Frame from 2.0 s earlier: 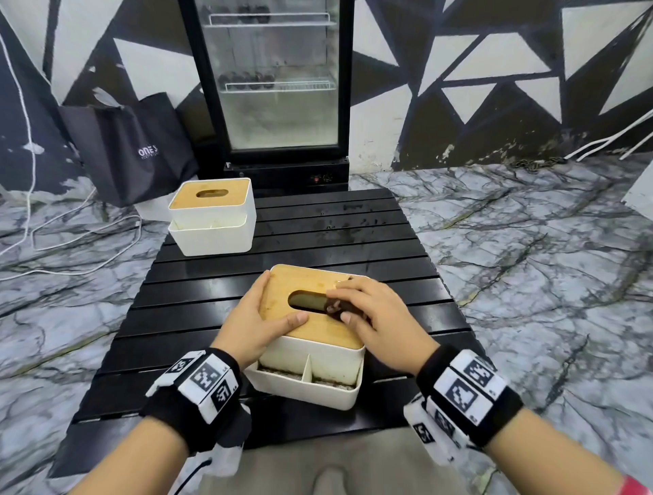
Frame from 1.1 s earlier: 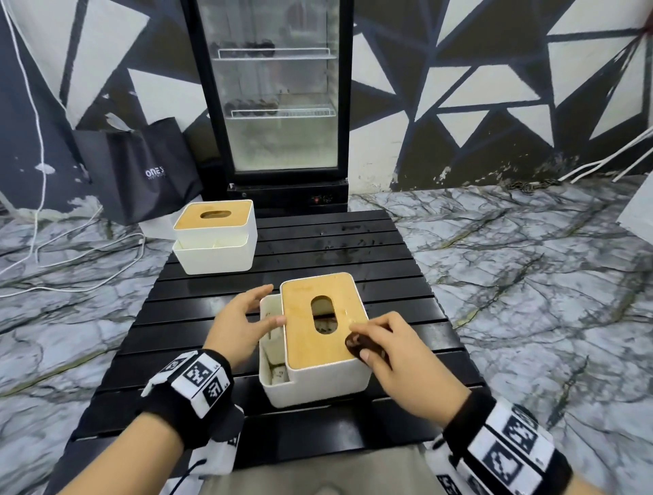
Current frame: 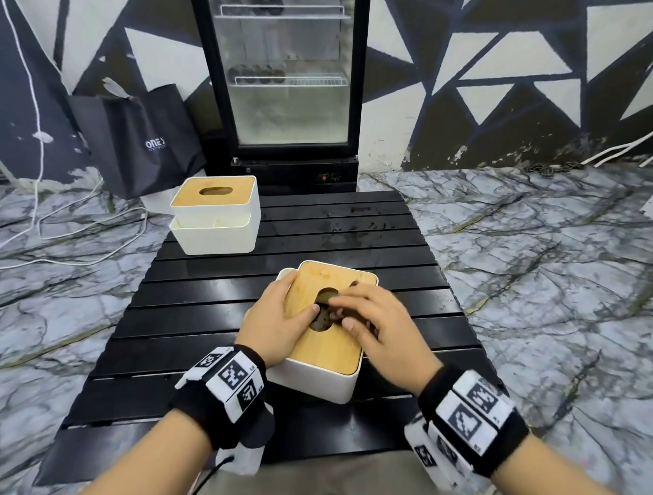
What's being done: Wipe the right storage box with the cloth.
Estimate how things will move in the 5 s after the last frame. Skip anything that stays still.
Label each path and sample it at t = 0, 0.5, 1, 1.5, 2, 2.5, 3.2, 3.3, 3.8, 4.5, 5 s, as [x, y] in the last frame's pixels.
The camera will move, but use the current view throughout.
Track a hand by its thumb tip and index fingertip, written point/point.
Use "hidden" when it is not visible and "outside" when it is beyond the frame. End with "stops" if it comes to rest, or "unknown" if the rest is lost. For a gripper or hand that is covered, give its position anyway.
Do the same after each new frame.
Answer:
white storage box with wooden lid: [321, 330] [320, 329] [320, 324] [318, 325] [316, 321] [317, 321] [319, 321] [318, 322] [331, 318] stops
small dark brown cloth: [344, 311] [348, 304] [366, 301] [362, 312] [344, 335] [348, 313] [348, 289] [347, 289] [366, 322] [331, 319] [335, 290]
left hand: [320, 301]/[298, 265] [316, 305]/[295, 264] [317, 293]/[307, 258] [302, 300]/[259, 267] [299, 293]/[277, 259] [299, 291]/[274, 258] [302, 289]/[277, 258] [300, 283]/[274, 256] [306, 300]/[287, 262] [310, 291]/[285, 256] [311, 289]/[290, 262]
right hand: [343, 321]/[328, 302] [347, 309]/[329, 295] [362, 306]/[346, 291] [360, 320]/[343, 300] [347, 337]/[326, 321] [350, 318]/[330, 302] [348, 290]/[331, 277] [348, 291]/[331, 278] [358, 325]/[343, 305] [340, 326]/[316, 304] [342, 300]/[322, 279]

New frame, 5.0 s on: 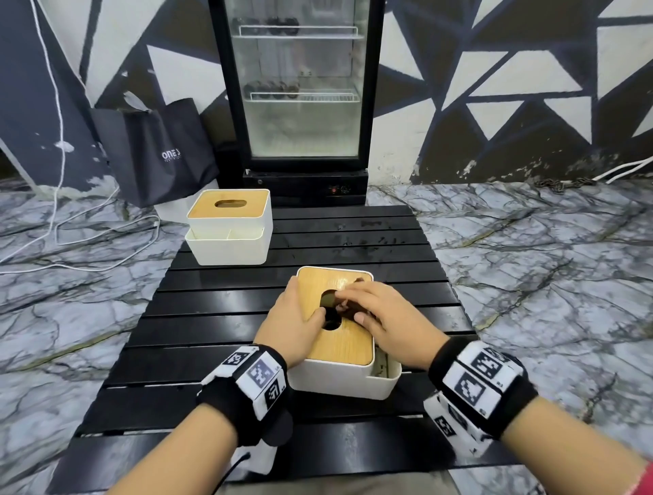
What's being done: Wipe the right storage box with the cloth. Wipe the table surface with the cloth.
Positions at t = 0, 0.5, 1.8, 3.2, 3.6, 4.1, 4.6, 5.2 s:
white storage box with wooden lid: [340, 333] [341, 333] [323, 327] [327, 328] [352, 285] [372, 241] [375, 221] [377, 221]
small dark brown cloth: [348, 306] [350, 310] [359, 338] hidden [425, 381] hidden hidden hidden
left hand: [323, 304]/[303, 276] [324, 305]/[303, 274] [289, 325]/[284, 289] [300, 368]/[300, 323] [331, 309]/[331, 274] [349, 256]/[349, 229] [357, 229]/[356, 205] [361, 229]/[359, 203]
right hand: [355, 316]/[334, 294] [355, 316]/[333, 298] [364, 338]/[340, 315] [371, 352]/[359, 310] [391, 306]/[383, 271] [404, 259]/[398, 231] [407, 232]/[402, 208] [409, 234]/[404, 209]

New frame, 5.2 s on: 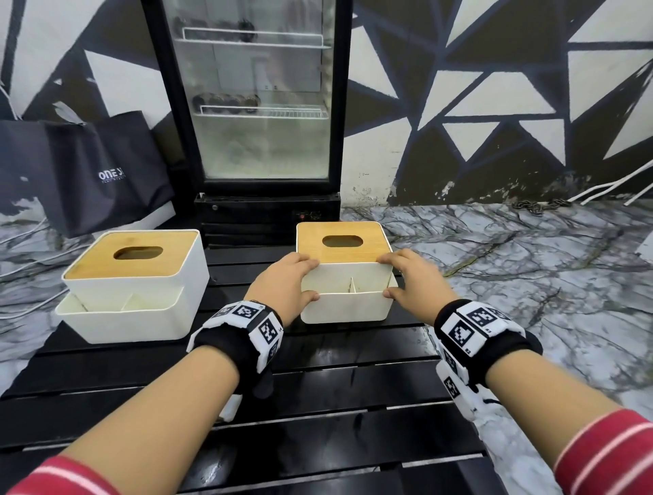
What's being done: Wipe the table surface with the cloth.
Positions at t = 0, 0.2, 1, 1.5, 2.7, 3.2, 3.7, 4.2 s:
left hand: [320, 289]/[318, 251] [320, 314]/[316, 260] outside/[147, 466] outside/[146, 467] outside/[145, 466] outside/[200, 464] outside outside
right hand: [385, 293]/[378, 258] [384, 304]/[377, 257] outside outside/[284, 459] outside/[157, 486] outside/[296, 474] outside outside

